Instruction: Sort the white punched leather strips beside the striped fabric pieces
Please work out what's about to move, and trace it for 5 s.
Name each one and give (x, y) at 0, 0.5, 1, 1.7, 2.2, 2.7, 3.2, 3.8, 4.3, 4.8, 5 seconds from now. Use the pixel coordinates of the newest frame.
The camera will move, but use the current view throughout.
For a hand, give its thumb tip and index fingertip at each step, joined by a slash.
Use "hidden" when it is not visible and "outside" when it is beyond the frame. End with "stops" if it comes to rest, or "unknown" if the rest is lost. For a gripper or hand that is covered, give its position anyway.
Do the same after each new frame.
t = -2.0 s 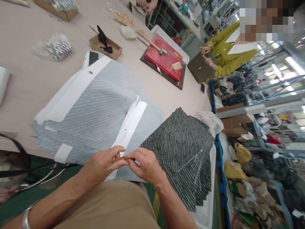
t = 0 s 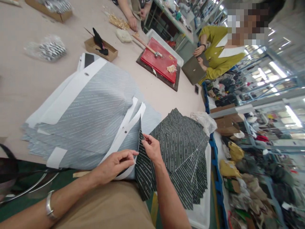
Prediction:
dark striped fabric panel with pale back and white strip: (146, 151) (173, 158) (177, 155) (182, 151) (182, 151) (182, 151) (182, 151) (182, 151) (182, 151) hidden hidden
dark striped fabric panel with pale back and white strip: hidden (142, 145) (142, 145) (142, 145) (142, 145) (134, 142) (135, 143) (159, 148) (166, 149) (181, 153) (185, 154)
dark striped fabric panel with pale back and white strip: hidden hidden hidden hidden hidden hidden hidden (135, 142) (145, 149) (137, 142) (134, 139)
tan paper tape strip: (82, 174) (112, 163) hidden hidden hidden (100, 157) (87, 168) (113, 164) (92, 174) (113, 166) (109, 165)
left hand: (133, 161)/(129, 168) (125, 152)/(123, 157) (128, 151)/(128, 147) (126, 158)/(124, 146) (121, 149)/(119, 154) (114, 139)/(111, 145) (121, 151)/(115, 158) (123, 151)/(118, 160) (135, 157)/(129, 163) (124, 153)/(115, 160) (120, 151)/(114, 159)
right hand: (144, 141)/(143, 135) (182, 141)/(182, 136) unknown

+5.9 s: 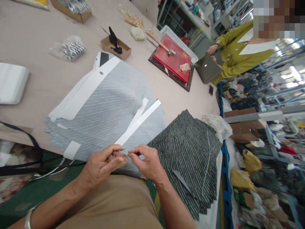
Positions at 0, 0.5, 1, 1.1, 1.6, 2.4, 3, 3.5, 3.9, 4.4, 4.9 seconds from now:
tan paper tape strip: (120, 162) (115, 167) (116, 160) (116, 160) (114, 160) (112, 167) (116, 167) (116, 167) (117, 165) (113, 166) (115, 168)
left hand: (122, 156)/(122, 151) (124, 150)/(123, 153) (121, 142)/(122, 145) (120, 142)/(121, 141) (119, 143)/(120, 142) (123, 145)/(127, 142) (126, 144)/(128, 138) (123, 144)/(123, 137) (122, 144)/(123, 137) (124, 143)/(126, 139) (128, 146)/(132, 142)
right hand: (131, 155)/(127, 155) (130, 150)/(124, 149) (141, 123)/(140, 123) (140, 121)/(139, 121) (137, 121)/(138, 119) (131, 137)/(130, 134) (130, 137)/(130, 141) (135, 128)/(135, 132) (131, 127)/(132, 131) (137, 126)/(140, 127) (136, 134)/(142, 126)

